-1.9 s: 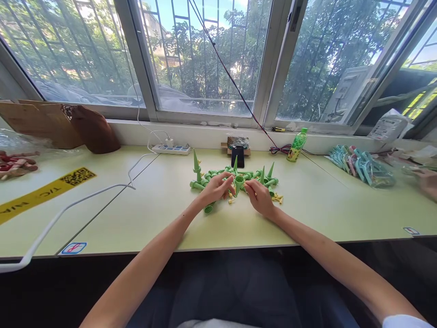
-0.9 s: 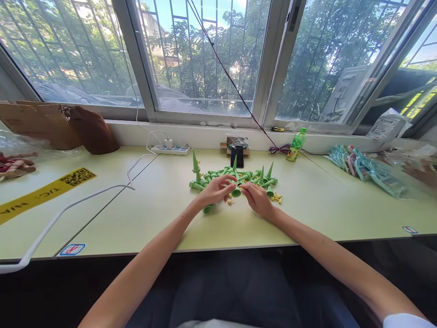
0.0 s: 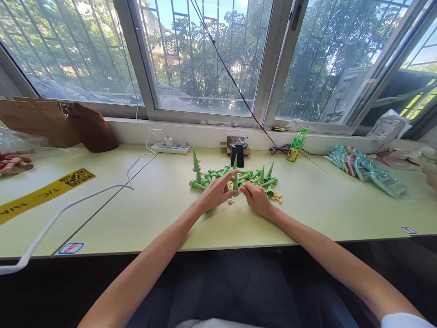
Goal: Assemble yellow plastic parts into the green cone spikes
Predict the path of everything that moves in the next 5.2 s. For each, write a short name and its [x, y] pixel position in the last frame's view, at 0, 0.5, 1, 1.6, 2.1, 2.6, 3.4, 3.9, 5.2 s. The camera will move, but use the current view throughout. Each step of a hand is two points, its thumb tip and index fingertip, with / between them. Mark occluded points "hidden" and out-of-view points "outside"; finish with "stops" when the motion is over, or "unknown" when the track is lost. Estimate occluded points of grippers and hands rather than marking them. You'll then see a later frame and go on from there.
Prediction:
green plastic cone spike: [236, 183] [241, 179] [236, 167] [243, 191] [244, 189] [244, 177] [243, 179] [243, 173] [243, 173]
left hand: [238, 192]/[239, 171] [237, 179]/[235, 170] [244, 170]/[243, 177] [248, 181]/[244, 174] [248, 185]/[246, 178] [245, 181]/[245, 172] [244, 171]/[245, 184] [248, 177]/[245, 184] [246, 179]/[246, 181]
right hand: [243, 188]/[242, 194] [247, 183]/[245, 187] [250, 180]/[246, 182] [249, 180]/[249, 187] [252, 178]/[253, 189] [249, 179]/[249, 186] [249, 181]/[244, 185] [249, 180]/[245, 180] [249, 180]/[246, 180]

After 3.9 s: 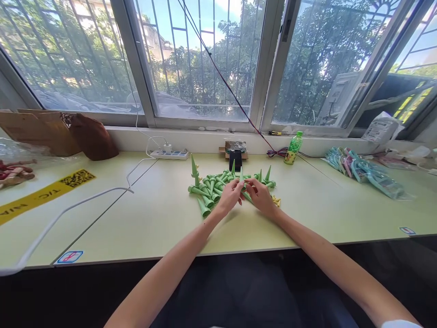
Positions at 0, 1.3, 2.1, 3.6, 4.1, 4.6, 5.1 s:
green plastic cone spike: [241, 178] [241, 178] [246, 179] [243, 184] stops
left hand: [246, 181]/[244, 188] [244, 183]/[244, 185] [242, 178]/[242, 182] [247, 186]/[246, 179] [240, 176]/[241, 186] [248, 180]/[245, 186] [249, 190]/[247, 178]
right hand: [247, 184]/[244, 184] [247, 185]/[244, 184] [250, 181]/[251, 190] stops

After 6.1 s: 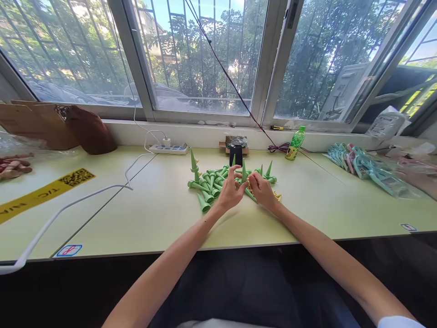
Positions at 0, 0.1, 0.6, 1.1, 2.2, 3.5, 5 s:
green plastic cone spike: [244, 173] [244, 173] [245, 177] [245, 178] [244, 180] [243, 185] [244, 184]
left hand: [248, 183]/[242, 168] [248, 182]/[242, 168] [246, 185]/[247, 178] [244, 174]/[240, 177] [244, 186]/[247, 175] [244, 174]/[241, 177] [245, 174]/[243, 182]

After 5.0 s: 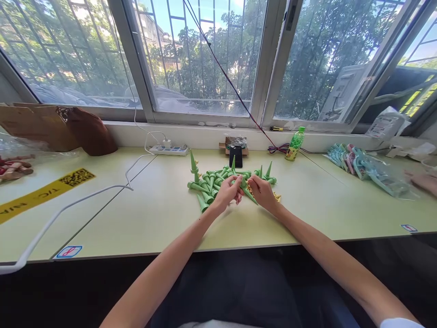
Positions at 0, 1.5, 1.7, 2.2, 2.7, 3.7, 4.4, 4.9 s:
green plastic cone spike: [244, 185] [246, 177] [245, 177] [244, 192] stops
left hand: [245, 175]/[243, 183] [246, 183]/[248, 173] [246, 181]/[246, 172] [247, 179]/[244, 177] [246, 178]/[243, 177] [246, 181]/[246, 178] [245, 181]/[242, 181] [248, 180]/[246, 177]
right hand: [249, 180]/[251, 188] [251, 176]/[253, 189] [252, 175]/[254, 187] [247, 179]/[251, 189] [245, 183]/[252, 191] stops

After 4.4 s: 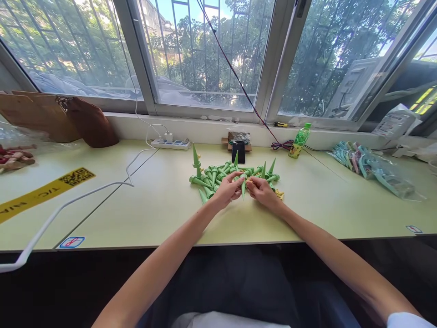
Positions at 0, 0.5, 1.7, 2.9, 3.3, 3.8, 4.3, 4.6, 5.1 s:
green plastic cone spike: [243, 189] [244, 189] [243, 190] [245, 190] [244, 190] [244, 192] [244, 198] stops
left hand: [248, 176]/[245, 176] [251, 176]/[249, 173] [246, 179]/[246, 174] [246, 180]/[250, 177] [246, 179]/[250, 176] [243, 180]/[241, 183] [241, 187]/[241, 188] [241, 186]/[243, 185] [240, 177]/[242, 179]
right hand: [246, 182]/[253, 189] [248, 179]/[252, 187] [247, 178]/[251, 188] [252, 174]/[255, 193] [251, 174]/[253, 193] [258, 168]/[256, 182] [254, 173]/[255, 180] [253, 176]/[253, 179] [251, 182]/[250, 181]

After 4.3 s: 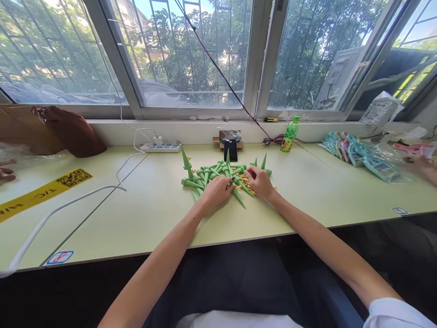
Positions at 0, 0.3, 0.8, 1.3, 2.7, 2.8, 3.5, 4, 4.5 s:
left hand: [234, 186]/[234, 187] [234, 185]/[237, 184] [232, 176]/[234, 177] [232, 172]/[232, 178] [230, 193]/[239, 182] [230, 193]/[239, 183] [232, 177]/[236, 179] [235, 179]/[237, 182] [236, 177]/[235, 180]
right hand: [245, 171]/[247, 177] [246, 174]/[245, 177] [244, 180]/[243, 179] [244, 181]/[241, 181] [243, 181]/[243, 183] [243, 181]/[243, 183] [239, 181]/[237, 183] stops

